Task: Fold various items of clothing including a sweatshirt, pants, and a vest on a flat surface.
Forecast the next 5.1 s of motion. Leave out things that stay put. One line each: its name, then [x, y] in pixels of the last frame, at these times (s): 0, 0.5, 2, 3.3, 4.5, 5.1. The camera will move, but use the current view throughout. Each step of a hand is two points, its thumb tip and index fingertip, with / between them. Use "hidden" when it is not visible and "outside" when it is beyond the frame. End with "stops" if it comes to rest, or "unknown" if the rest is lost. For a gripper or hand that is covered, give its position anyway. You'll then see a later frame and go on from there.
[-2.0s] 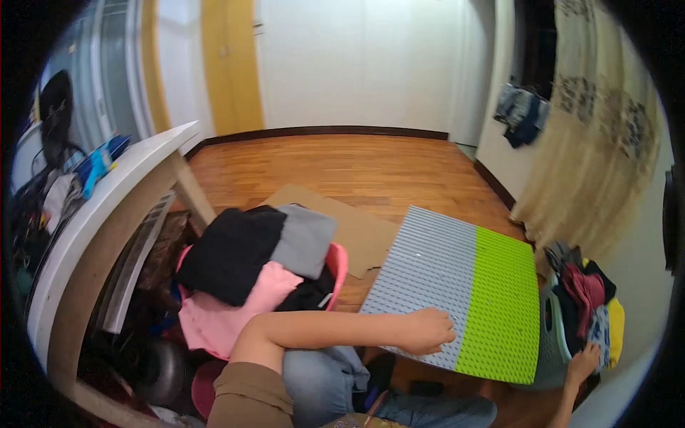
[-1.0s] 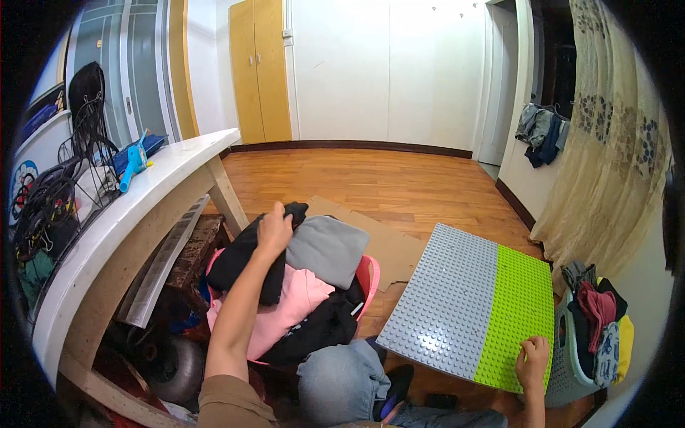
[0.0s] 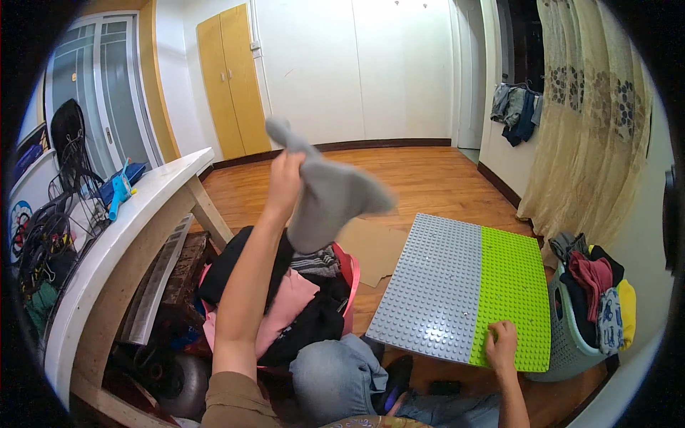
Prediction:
grey and blue reversible vest: [330, 196] [457, 297] [456, 331] [468, 292] [493, 276] [494, 291]
left hand: [295, 155]/[304, 162] [447, 199]/[452, 203] [441, 248]/[450, 251] [441, 363]/[444, 355] [491, 290]/[503, 271] [489, 317]/[510, 296]
right hand: [492, 334]/[492, 328] [522, 283]/[493, 274] [534, 339]/[535, 332] [458, 351]/[462, 334] [467, 296]/[476, 279] [458, 300]/[470, 276]

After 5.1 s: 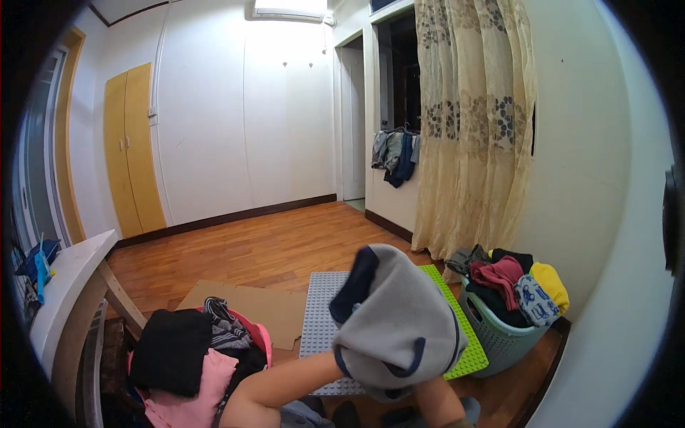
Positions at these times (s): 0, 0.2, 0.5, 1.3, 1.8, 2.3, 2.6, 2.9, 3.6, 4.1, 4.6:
grey and blue reversible vest: [396, 321] [407, 332] [396, 338] [411, 351] [449, 373] [453, 346] [457, 331] [432, 348] [416, 330] [385, 323] [386, 334]
left hand: [400, 344]/[414, 320] [408, 346]/[422, 322] [381, 328]/[395, 302] [392, 283]/[420, 286] [437, 371]/[456, 387] [415, 347]/[429, 309] [386, 279]/[403, 255] [353, 259]/[365, 259] [314, 221]/[323, 219] [343, 337]/[346, 325] [315, 361]/[321, 351]
right hand: [368, 338]/[373, 315] [376, 342]/[376, 319] [426, 365]/[418, 345] [423, 391]/[402, 382] [489, 380]/[449, 406] [548, 308]/[519, 308] [531, 336]/[513, 313] [544, 283]/[519, 274] [546, 262]/[536, 254] [416, 335]/[417, 322] [441, 372]/[440, 356]

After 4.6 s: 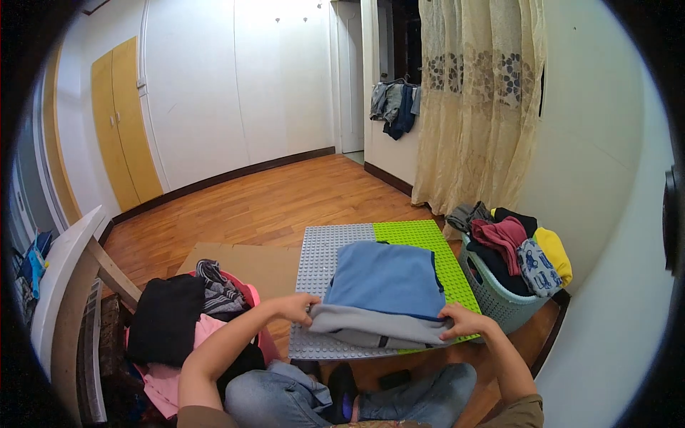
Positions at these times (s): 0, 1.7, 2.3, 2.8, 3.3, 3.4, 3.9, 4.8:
grey and blue reversible vest: [383, 293] [396, 239] [378, 274] [378, 284] [378, 300] [378, 301] [381, 297] [378, 222]
left hand: [310, 322]/[316, 311] [222, 137]/[252, 129] [322, 186]/[311, 166] [326, 321]/[314, 325] [319, 350]/[318, 321] [321, 358]/[329, 326] [318, 351]/[332, 336] [292, 119]/[303, 110]
right hand: [440, 338]/[439, 320] [567, 158]/[555, 151] [447, 185]/[445, 184] [427, 327]/[438, 329] [432, 359]/[440, 324] [426, 368]/[427, 333] [439, 354]/[429, 342] [458, 119]/[463, 122]

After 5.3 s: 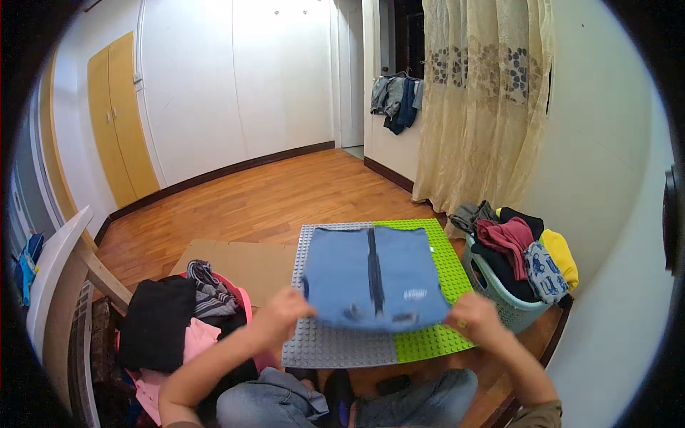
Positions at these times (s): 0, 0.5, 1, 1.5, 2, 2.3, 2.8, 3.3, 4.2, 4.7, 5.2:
grey and blue reversible vest: [374, 278] [375, 308] [369, 303] [374, 298] [379, 300] [350, 290] [346, 286] [340, 309] [359, 290] [510, 162] [518, 219]
left hand: [296, 317]/[310, 313] [296, 308]/[309, 307] [323, 271]/[324, 271] [373, 310]/[378, 291] [375, 319]/[379, 300] [378, 321]/[384, 304] [374, 336]/[379, 321] [353, 278]/[350, 278] [330, 299]/[323, 275] [348, 331]/[349, 307] [349, 337]/[351, 316]
right hand: [451, 323]/[455, 319] [454, 319]/[458, 315] [414, 276]/[422, 278] [441, 285]/[450, 291] [451, 278]/[451, 280] [372, 241]/[375, 244] [314, 290]/[315, 297] [334, 282]/[344, 265] [361, 281]/[366, 274] [521, 170]/[537, 172] [514, 243]/[524, 241]

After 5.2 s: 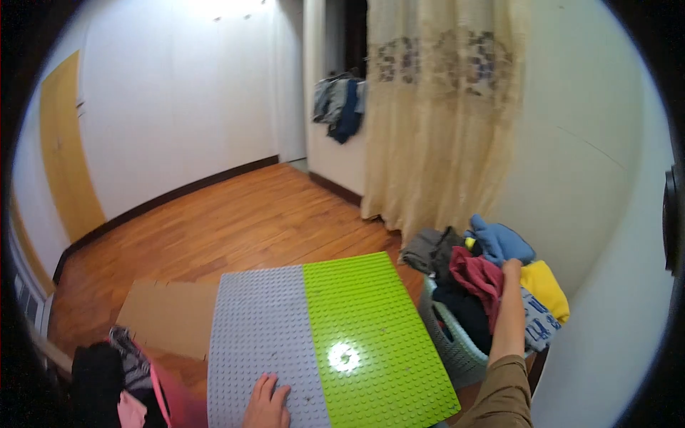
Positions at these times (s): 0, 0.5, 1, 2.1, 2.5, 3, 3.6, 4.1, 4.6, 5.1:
grey and blue reversible vest: [500, 242] [507, 238] [517, 261] stops
grey and black striped sweater: [131, 360] [131, 360] [122, 345] hidden outside outside [281, 384] [329, 426] [336, 423] outside
left hand: [289, 410]/[289, 387] [303, 397]/[301, 375] [163, 352]/[162, 345] [81, 286]/[88, 295] [196, 295]/[214, 306] [242, 425]/[260, 394] [160, 338]/[164, 308] outside outside [292, 426]/[302, 420]
right hand: [494, 267]/[506, 263] [498, 258]/[505, 248] [378, 382]/[379, 359] [261, 401]/[283, 320] [475, 240]/[427, 225] [514, 87]/[503, 54] [498, 215]/[509, 201] [314, 425]/[316, 425] outside outside

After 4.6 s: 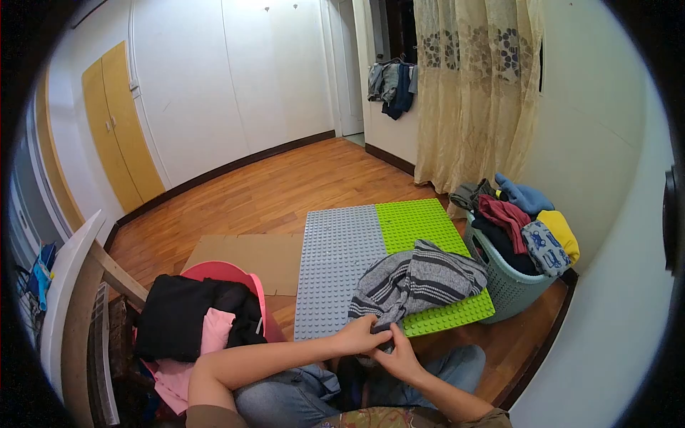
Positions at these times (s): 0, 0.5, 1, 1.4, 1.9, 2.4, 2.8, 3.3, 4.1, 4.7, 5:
grey and black striped sweater: [412, 287] [415, 293] [395, 289] [392, 289] [391, 295] [390, 296] [390, 292] [403, 202] [408, 226] [373, 232] [404, 239]
left hand: [388, 333]/[374, 330] [370, 315]/[377, 312] [236, 183]/[243, 183] [290, 250]/[289, 245] [349, 314]/[351, 302] [337, 275]/[342, 283] [337, 268]/[335, 276] [251, 77]/[248, 80] [241, 66]/[240, 54] [287, 121]/[300, 101] [387, 65]/[389, 69]
right hand: [370, 349]/[380, 336] [405, 332]/[402, 322] [575, 191]/[569, 191] [507, 251]/[502, 247] [424, 305]/[422, 294] [446, 249]/[443, 255] [456, 279]/[455, 279] [567, 109]/[561, 110] [607, 56]/[607, 41] [424, 46]/[413, 38] [465, 68]/[463, 64]

